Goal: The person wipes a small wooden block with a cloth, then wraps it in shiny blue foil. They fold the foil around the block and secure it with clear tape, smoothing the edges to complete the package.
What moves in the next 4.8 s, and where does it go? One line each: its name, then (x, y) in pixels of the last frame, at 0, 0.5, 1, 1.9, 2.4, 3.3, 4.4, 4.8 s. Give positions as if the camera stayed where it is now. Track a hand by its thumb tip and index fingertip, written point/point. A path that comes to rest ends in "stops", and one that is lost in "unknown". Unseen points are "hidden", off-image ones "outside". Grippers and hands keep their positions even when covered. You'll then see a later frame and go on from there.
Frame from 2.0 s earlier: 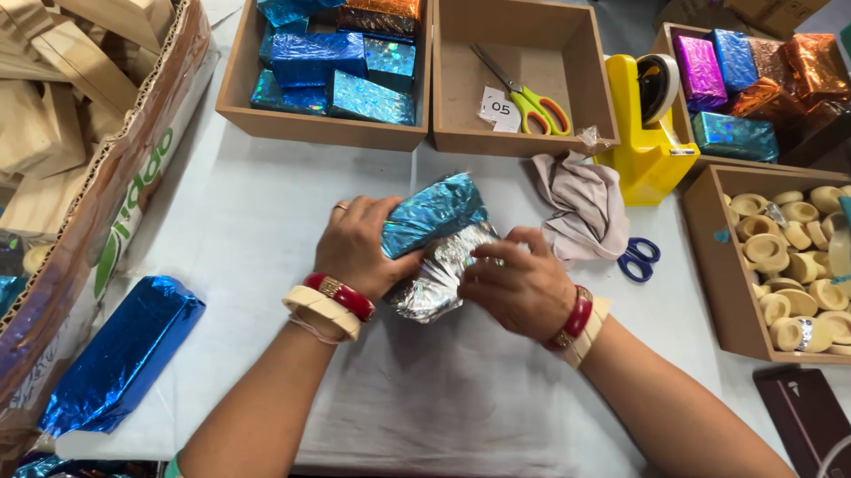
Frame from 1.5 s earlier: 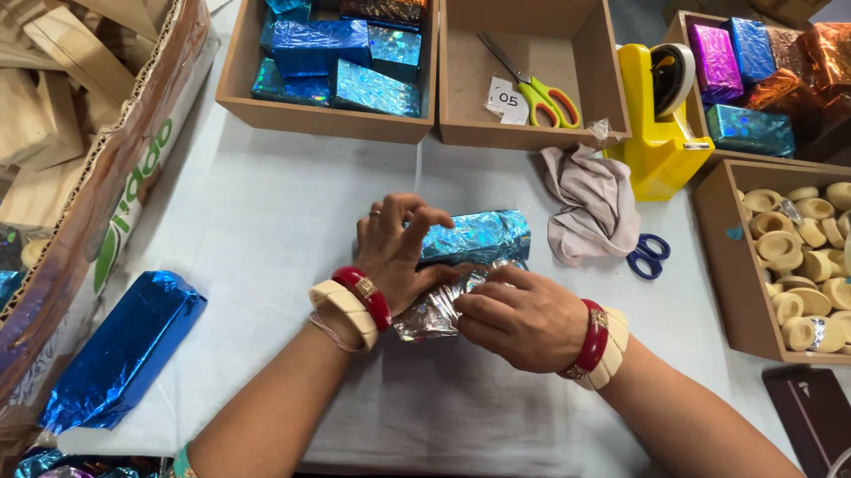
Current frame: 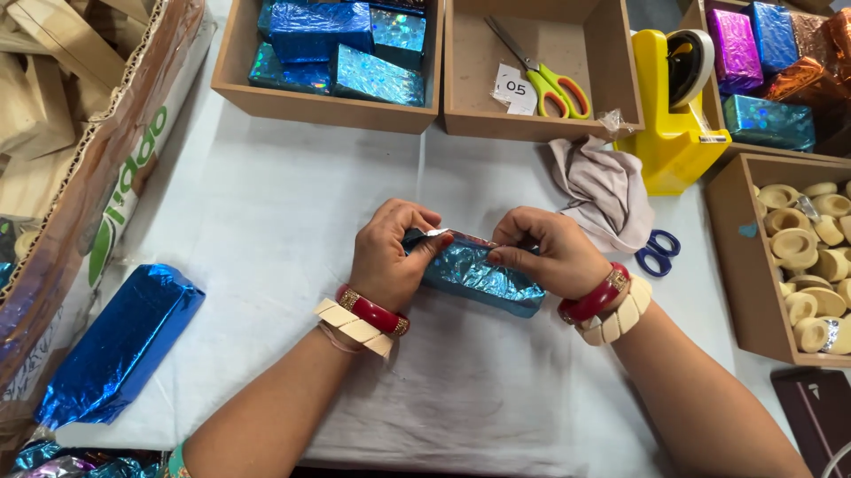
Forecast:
block wrapped in light blue foil: (475, 272) (470, 268) (483, 281) (489, 264) (481, 264) (488, 257) (497, 241) (486, 264)
left hand: (447, 232)/(426, 237) (435, 212)/(408, 221) (473, 265)/(477, 260) (474, 304)/(482, 241) (464, 307)/(461, 235) (464, 267)/(478, 238) (493, 270)/(428, 190) (494, 299)/(476, 212)
right hand: (493, 258)/(501, 252) (495, 256)/(499, 248) (493, 261)/(506, 253) (512, 242)/(509, 228) (499, 301)/(484, 236) (497, 273)/(491, 230) (526, 263)/(501, 215) (512, 285)/(499, 213)

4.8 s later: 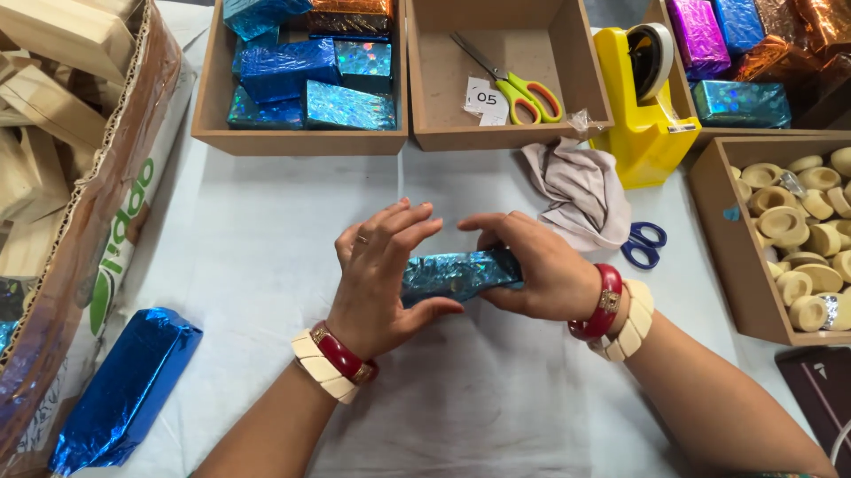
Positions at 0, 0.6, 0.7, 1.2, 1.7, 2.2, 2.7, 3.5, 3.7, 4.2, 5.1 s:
block wrapped in light blue foil: (455, 275) (461, 280) (461, 280) (460, 260) (442, 233) (443, 235) (440, 238) (437, 241) (440, 239) stops
left hand: (465, 309)/(436, 227) (458, 308)/(443, 220) (461, 309)/(447, 224) (451, 286)/(418, 218) (427, 260)/(424, 248) (414, 266)/(429, 260) (417, 268)/(447, 248) (428, 275)/(433, 275) (424, 274)/(424, 280) (454, 271)/(417, 206) (443, 271)/(416, 225)
right hand: (486, 292)/(463, 224) (477, 259)/(475, 255) (479, 254)/(476, 254) (632, 135)/(642, 145) (657, 158)/(662, 158) (470, 266)/(462, 223) (469, 251)/(462, 243) (486, 265)/(471, 257) (480, 261)/(467, 257) (482, 261)/(469, 253) (508, 252)/(502, 243)

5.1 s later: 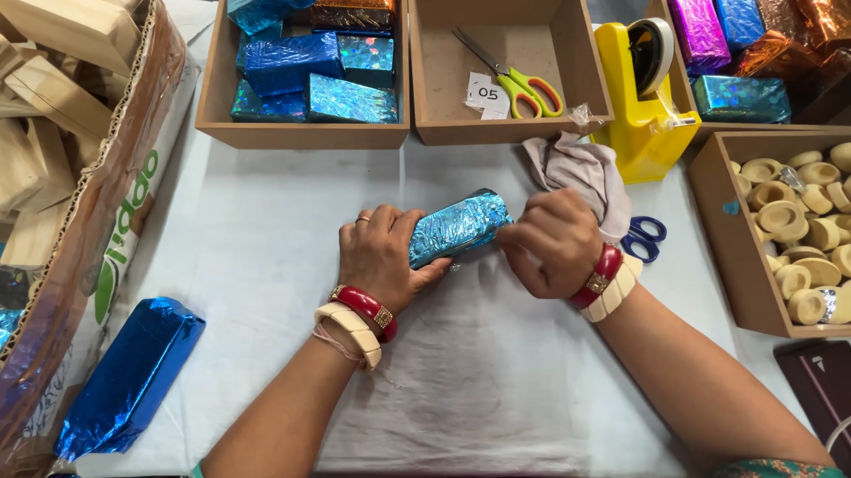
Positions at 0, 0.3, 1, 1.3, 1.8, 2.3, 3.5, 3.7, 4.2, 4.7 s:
block wrapped in light blue foil: (449, 230) (452, 230) (453, 224) (456, 233) (463, 230) (473, 238) (460, 231) (449, 219) (462, 220) (464, 211)
left hand: (446, 263)/(419, 218) (445, 262)/(422, 216) (447, 256)/(424, 222) (439, 254)/(432, 233) (450, 264)/(424, 220) (458, 273)/(438, 227) (449, 261)/(420, 214) (448, 250)/(415, 211) (463, 253)/(431, 216) (464, 247)/(423, 205)
right hand: (511, 243)/(505, 235) (470, 253)/(466, 180) (532, 211)/(519, 182) (496, 241)/(506, 221) (669, 100)/(686, 89) (693, 88)/(689, 89) (656, 155)/(665, 165) (618, 177)/(613, 182) (480, 242)/(481, 248) (476, 237)/(504, 243)

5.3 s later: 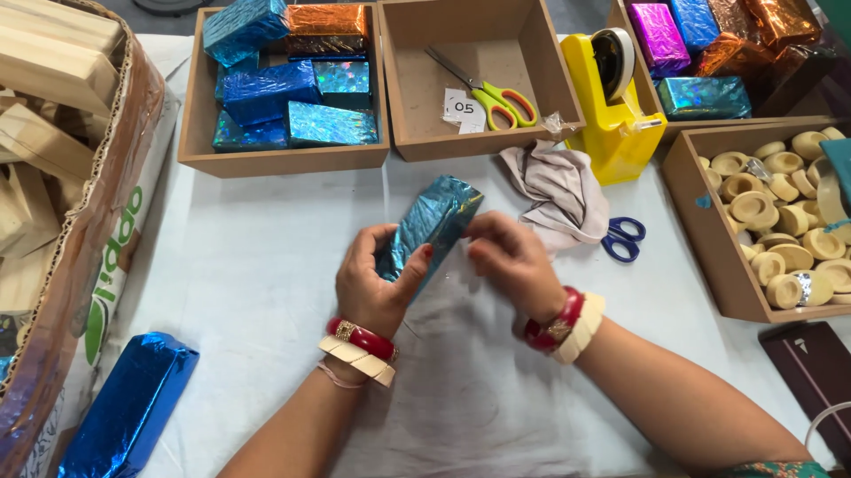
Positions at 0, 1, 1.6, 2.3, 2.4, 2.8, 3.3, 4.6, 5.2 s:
block wrapped in light blue foil: (428, 235) (404, 233) (404, 233) (404, 233) (404, 233) (433, 244) (430, 250) (420, 240) (418, 244)
left hand: (428, 250)/(398, 232) (491, 314)/(482, 285) (501, 312)/(491, 286) (421, 259)/(388, 208) (421, 270)/(369, 204) (423, 287)/(385, 218) (410, 263)/(398, 245) (380, 271)/(377, 228) (376, 258)/(374, 223)
right hand: (465, 258)/(459, 236) (557, 211)/(455, 235) (525, 234)/(452, 262) (557, 201)/(517, 193) (519, 206)/(508, 192) (477, 230)/(484, 240) (471, 260)/(475, 201) (480, 251)/(487, 189) (480, 250)/(483, 237)

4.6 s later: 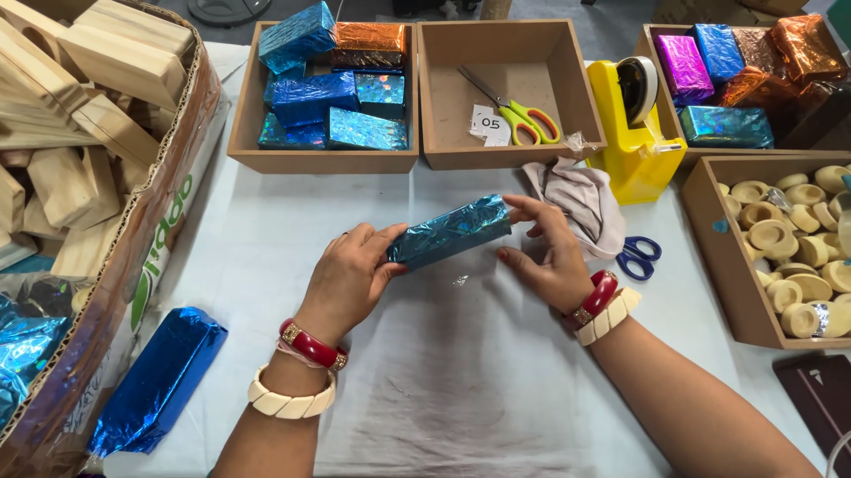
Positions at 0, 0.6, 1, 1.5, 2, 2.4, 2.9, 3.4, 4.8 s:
block wrapped in light blue foil: (447, 234) (445, 236) (445, 241) (429, 255) (429, 253) (437, 261) (436, 259) (463, 278) (478, 287)
left hand: (403, 269)/(404, 228) (400, 255)/(401, 222) (425, 280)/(409, 223) (447, 287)/(436, 236) (453, 283)/(425, 242) (464, 286)/(452, 264) (468, 292)/(459, 242) (455, 271)/(450, 240) (465, 293)/(464, 249)
right hand: (500, 256)/(511, 197) (500, 256)/(504, 243) (502, 259)/(498, 246) (495, 274)/(489, 270) (486, 277)/(488, 269) (475, 306)/(479, 235) (515, 257)/(514, 253) (492, 296)/(483, 258) (510, 273)/(511, 279)

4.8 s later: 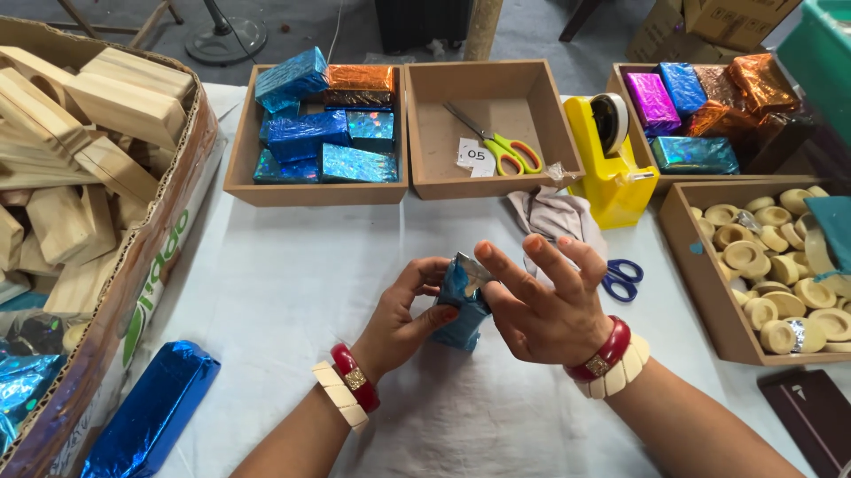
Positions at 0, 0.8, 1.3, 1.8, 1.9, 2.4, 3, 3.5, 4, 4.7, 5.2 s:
block wrapped in light blue foil: (463, 303) (467, 300) (461, 299) (464, 306) (461, 309) (459, 303) (459, 308) (464, 310) (463, 311) (459, 318) (459, 321)
left hand: (457, 312)/(456, 270) (455, 304)/(431, 275) (452, 301)/(431, 277) (458, 317)/(449, 291) (461, 313)/(450, 298) (462, 311)/(448, 301) (468, 324)/(428, 293) (478, 332)/(455, 311) (466, 322)/(456, 317) (455, 322)/(454, 295) (464, 323)/(461, 294)
right hand: (499, 292)/(500, 298) (509, 283)/(510, 276) (486, 314)/(488, 285) (470, 334)/(478, 301) (469, 332)/(477, 308) (476, 310)/(494, 293) (485, 325)/(481, 313) (485, 324)/(497, 267) (481, 323)/(478, 273) (475, 328)/(470, 294) (483, 311)/(480, 296)

